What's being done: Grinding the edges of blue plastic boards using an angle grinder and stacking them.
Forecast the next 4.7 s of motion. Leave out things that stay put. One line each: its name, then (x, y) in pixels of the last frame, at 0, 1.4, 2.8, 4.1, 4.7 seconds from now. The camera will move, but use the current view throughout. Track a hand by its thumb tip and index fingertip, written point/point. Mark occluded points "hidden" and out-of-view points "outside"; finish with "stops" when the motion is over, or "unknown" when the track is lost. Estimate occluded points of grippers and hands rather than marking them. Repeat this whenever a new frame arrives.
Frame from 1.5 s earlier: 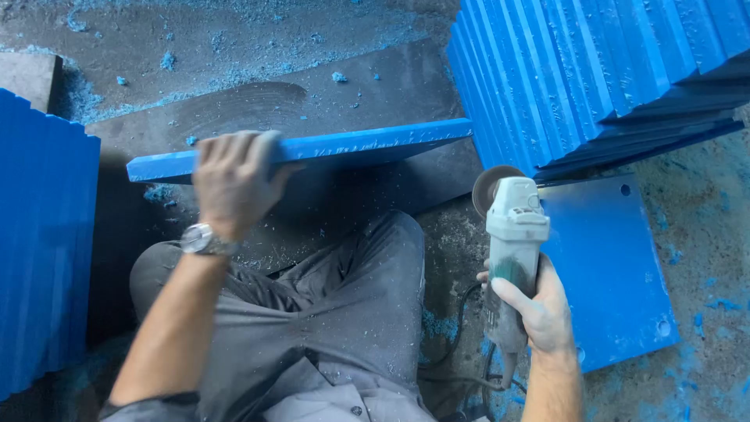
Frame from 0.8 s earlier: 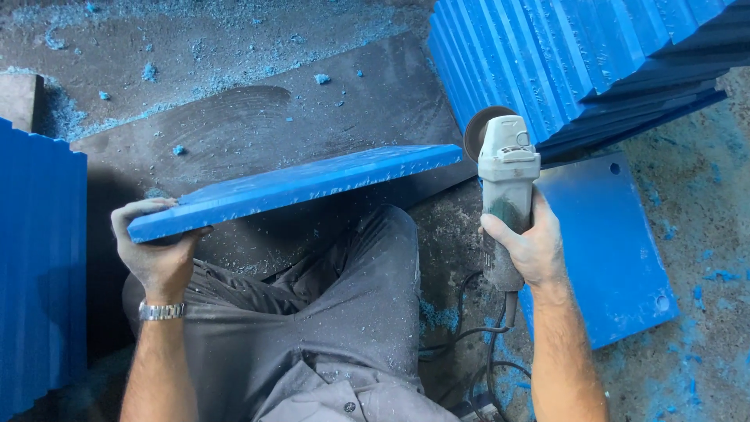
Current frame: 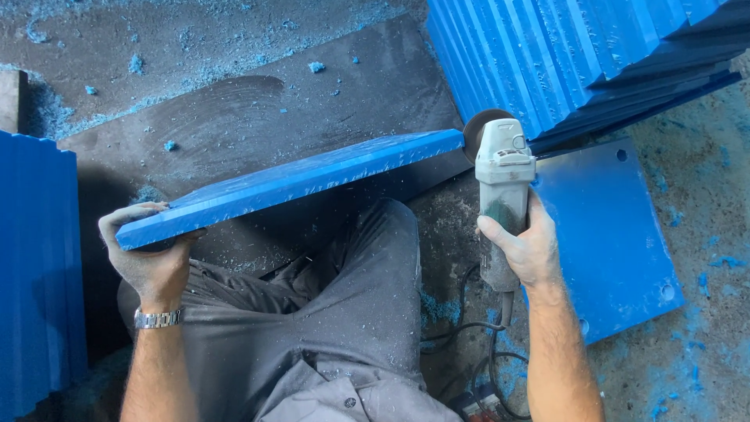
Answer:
angle grinder: (504, 196) (502, 204) (426, 213) (294, 249) (290, 261)
right hand: (481, 221)/(503, 184) (478, 229)/(496, 197) (406, 249)/(430, 202) (287, 298)/(317, 227) (281, 309)/(307, 239)

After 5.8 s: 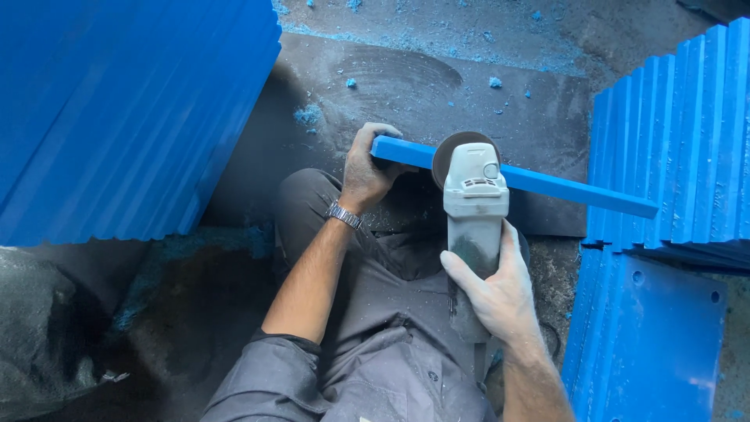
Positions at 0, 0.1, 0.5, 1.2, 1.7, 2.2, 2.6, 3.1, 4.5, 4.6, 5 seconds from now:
angle grinder: (473, 226) (459, 220) (479, 236) (468, 235) (699, 321) (663, 352) (647, 339) (696, 347) (711, 287) (732, 298) (668, 282)
blue plastic board: (516, 179) (515, 178) (516, 177) (514, 178) (512, 181) (584, 125) (577, 109) (613, 155) (582, 185) stops
left hand: (413, 166)/(394, 134) (410, 164)/(394, 132) (413, 166)/(394, 134) (402, 159)/(399, 135) (423, 172)/(414, 139) (552, 87)/(538, 52) (688, 139)/(743, 95) (645, 167)/(676, 139) (508, 183)/(505, 146) stops
right hand: (444, 259)/(484, 212) (433, 255)/(473, 207) (447, 267)/(483, 225) (454, 278)/(475, 234) (696, 324)/(682, 312) (665, 359)/(653, 341) (646, 353)/(643, 331) (682, 362)/(682, 334) (672, 298)/(716, 275) (693, 301)/(725, 283) (630, 298)/(691, 276)

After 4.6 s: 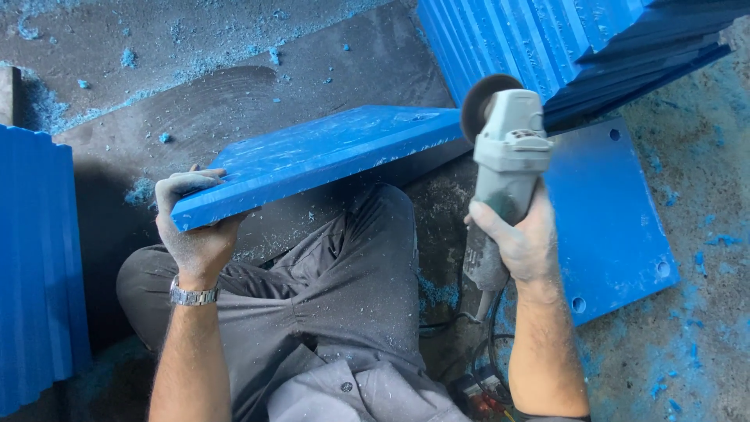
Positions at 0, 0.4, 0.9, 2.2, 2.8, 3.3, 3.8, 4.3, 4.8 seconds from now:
angle grinder: (504, 182) (448, 200) (423, 211) (342, 251) (313, 268) (347, 280) (326, 287) (554, 230) (508, 255)
blue plastic board: (330, 155) (329, 155) (322, 154) (304, 165) (310, 168) (304, 165) (324, 164) (326, 163) (311, 118)
left hand: (256, 199)/(206, 178) (260, 202)/(205, 177) (260, 200)/(204, 176) (248, 208)/(195, 185) (243, 208)/(197, 190) (251, 211)/(202, 192) (253, 216)/(210, 197) (246, 205)/(199, 189) (219, 166)/(172, 135)
right hand: (471, 208)/(499, 166) (425, 238)/(464, 181) (397, 252)/(438, 194) (320, 293)/(356, 223) (297, 317)/(330, 246) (326, 324)/(346, 264) (311, 344)/(332, 267) (543, 238)/(545, 213) (505, 260)/(501, 244)

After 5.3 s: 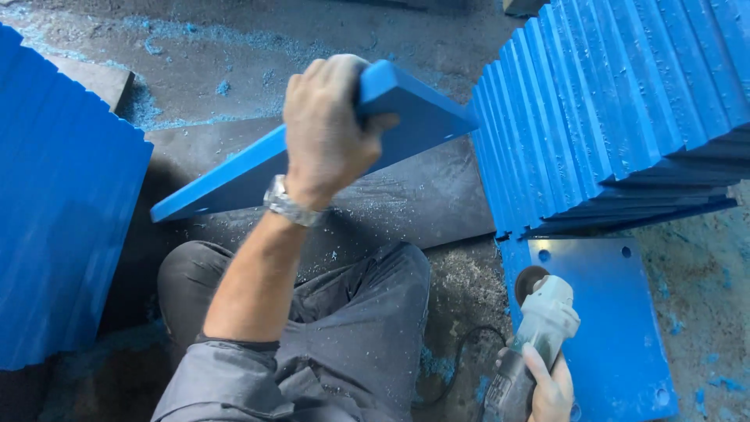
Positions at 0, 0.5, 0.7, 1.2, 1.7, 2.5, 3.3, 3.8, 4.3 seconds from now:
angle grinder: (534, 340) (535, 329) (532, 330) (485, 324) (303, 325) (373, 302) (487, 353) (473, 309) (471, 300)
blue plastic board: (340, 141) (346, 170) (337, 169) (344, 191) (350, 217) (338, 220) (336, 216) (357, 189) (342, 167)
left hand: (394, 114)/(367, 74) (472, 153)/(476, 146) (453, 155)/(463, 134) (240, 201)/(193, 173) (249, 232)/(217, 211) (236, 232)/(212, 213) (240, 229)/(185, 201) (303, 187)/(324, 165) (464, 159)/(483, 141)
right hand: (528, 348)/(529, 332) (527, 335)/(530, 312) (524, 344)/(531, 317) (470, 347)/(476, 313) (276, 379)/(301, 308) (344, 330)/(360, 296) (481, 375)/(488, 343) (451, 333)/(492, 311) (456, 321)/(484, 299)

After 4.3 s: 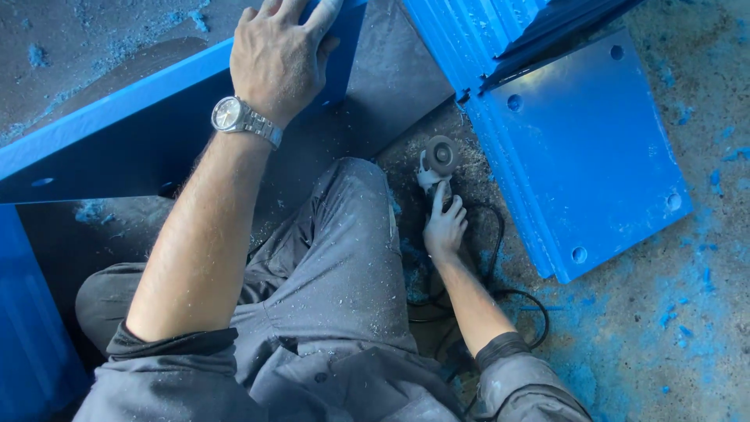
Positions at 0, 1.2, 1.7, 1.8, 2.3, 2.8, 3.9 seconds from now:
blue plastic board: (176, 123) (247, 186) (258, 217) (271, 215) outside outside outside
right hand: (430, 215)/(446, 182) (432, 110)/(386, 104) (374, 180)/(373, 164) (389, 182)/(384, 168) (252, 170)/(213, 131) outside outside

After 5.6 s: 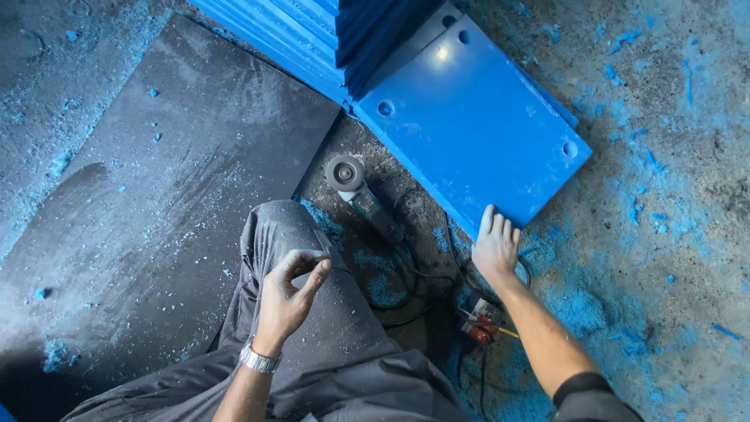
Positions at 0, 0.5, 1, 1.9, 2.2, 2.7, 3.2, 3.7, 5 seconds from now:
angle grinder: (366, 203) (366, 203) (366, 203) (366, 203) (366, 203) (366, 203) (359, 205) (338, 213) (259, 189)
blue plastic board: (475, 123) (448, 208) (389, 264) (36, 338) (89, 300) (12, 319) (22, 309) (12, 314) (40, 312)
left hand: (328, 268)/(326, 258) (336, 114)/(336, 102) (274, 186)/(258, 159) outside outside (96, 280)/(49, 289) (98, 274)/(54, 284) (99, 275)/(50, 292) (120, 282)/(81, 296)
right hand: (481, 240)/(496, 205) (519, 324)/(519, 273) (540, 319)/(524, 282) (196, 192)/(151, 195) (192, 193)/(149, 193) (280, 244)/(283, 223) (355, 224)/(378, 201) (334, 226)/(344, 220) (251, 226)/(259, 185)

